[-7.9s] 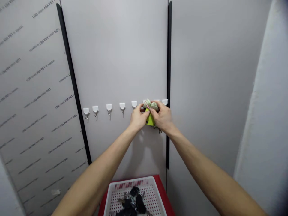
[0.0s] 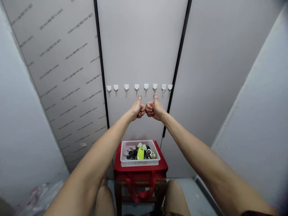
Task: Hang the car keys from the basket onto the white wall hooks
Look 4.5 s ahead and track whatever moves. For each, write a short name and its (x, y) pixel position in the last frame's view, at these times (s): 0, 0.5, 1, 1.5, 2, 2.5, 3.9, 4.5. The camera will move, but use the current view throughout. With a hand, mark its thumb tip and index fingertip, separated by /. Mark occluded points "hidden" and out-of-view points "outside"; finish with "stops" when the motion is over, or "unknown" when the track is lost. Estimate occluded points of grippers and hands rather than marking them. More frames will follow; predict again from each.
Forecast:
keychain with neon green tag: (141, 152) (141, 152) (141, 151) (139, 145) (136, 140) (135, 144) (136, 132) (114, 118)
left hand: (137, 95)/(141, 110) (144, 115)/(145, 125) (141, 146)/(138, 147) (138, 141)/(139, 139) (136, 134)/(136, 133) (137, 137)/(139, 135) (133, 115)/(132, 115) (111, 97)/(109, 99)
right hand: (157, 94)/(152, 107) (149, 113)/(151, 123) (145, 147)/(144, 147) (146, 141)/(144, 144) (144, 146)/(144, 147) (143, 133)/(145, 135) (135, 110)/(135, 104) (112, 93)/(112, 93)

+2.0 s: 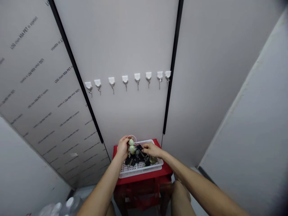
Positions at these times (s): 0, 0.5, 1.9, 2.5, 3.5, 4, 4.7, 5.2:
keychain with neon green tag: (132, 148) (131, 154) (129, 141) (98, 125) stops
left hand: (131, 140)/(132, 138) (133, 143)/(135, 140) (123, 119)/(122, 118) (88, 98)/(87, 101) (91, 113)/(92, 112) (125, 153)/(126, 149) (128, 157)/(130, 155) (127, 151)/(126, 151)
right hand: (143, 152)/(143, 154) (140, 138)/(142, 141) (123, 112)/(123, 104) (88, 92)/(89, 93) (100, 110)/(101, 112) (137, 150)/(134, 150) (140, 154)/(139, 154) (130, 154)/(127, 151)

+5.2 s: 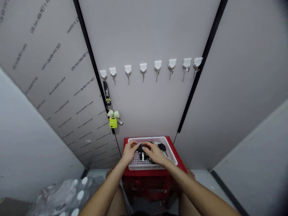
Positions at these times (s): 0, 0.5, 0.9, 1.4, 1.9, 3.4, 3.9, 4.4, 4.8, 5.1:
bunch of slim black keys: (141, 151) (142, 147) (142, 145) (133, 128) (116, 87) stops
black keys with metal clip: hidden hidden hidden hidden hidden hidden (147, 150) (144, 147) (146, 148) (140, 134)
left hand: (139, 146)/(139, 145) (141, 145)/(140, 142) (135, 141)/(135, 141) (134, 124)/(133, 121) (112, 80)/(110, 81) (142, 156)/(143, 151) (144, 150)/(146, 151) (141, 142)/(142, 143) (138, 142)/(140, 139) (140, 129)/(143, 131)
right hand: (143, 149)/(140, 146) (144, 144)/(144, 144) (144, 142)/(143, 144) (132, 120)/(131, 123) (118, 88)/(112, 80) (153, 151)/(151, 151) (153, 152)/(148, 151) (150, 149)/(144, 144) (148, 144)/(145, 146) (139, 124)/(139, 127)

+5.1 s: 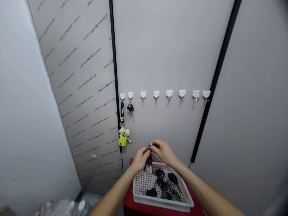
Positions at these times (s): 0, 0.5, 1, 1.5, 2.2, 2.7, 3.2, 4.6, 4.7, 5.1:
black keys with metal clip: (149, 157) (145, 113) (144, 116) stops
bunch of rounded black keys: (160, 174) (160, 174) (160, 174) (160, 174) (157, 181) (156, 178) (154, 181) (155, 107) stops
left hand: (150, 151)/(153, 154) (142, 106)/(145, 111) (144, 115)/(145, 117) (152, 176)/(152, 171) (156, 192)/(157, 182) (152, 176)/(155, 174) (151, 175)/(150, 175) (155, 103)/(156, 104) (155, 105)/(156, 108) (152, 157)/(152, 153)
right hand: (150, 146)/(150, 149) (143, 103)/(144, 101) (148, 113)/(147, 111) (165, 173)/(161, 171) (163, 185)/(156, 178) (159, 182)/(156, 177) (159, 181)/(156, 180) (159, 100)/(156, 100) (159, 102)/(156, 102) (162, 152)/(158, 150)

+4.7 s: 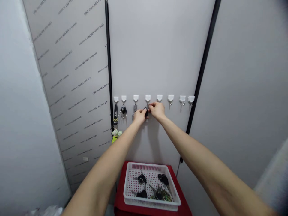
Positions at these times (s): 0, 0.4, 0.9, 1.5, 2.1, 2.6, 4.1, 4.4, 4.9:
black keys with linked rings: (142, 178) (142, 178) (142, 179) (143, 175) (146, 162) (159, 118) (158, 115) stops
black car key set: (142, 194) (142, 194) (142, 194) (142, 194) (142, 194) (142, 194) (144, 180) (145, 178) (142, 173)
left hand: (146, 108)/(147, 111) (143, 158)/(143, 154) (139, 183)/(141, 179) (140, 173)/(140, 175) (147, 156)/(146, 154) (159, 120)/(160, 115) (143, 183)/(144, 181) (145, 179)/(145, 179) (142, 174)/(142, 172)
right hand: (150, 106)/(147, 105) (152, 153)/(149, 151) (148, 185)/(145, 180) (148, 177)/(144, 173) (149, 158)/(148, 160) (162, 112)/(162, 113) (150, 185)/(146, 184) (149, 184)/(144, 176) (150, 182)/(145, 179)

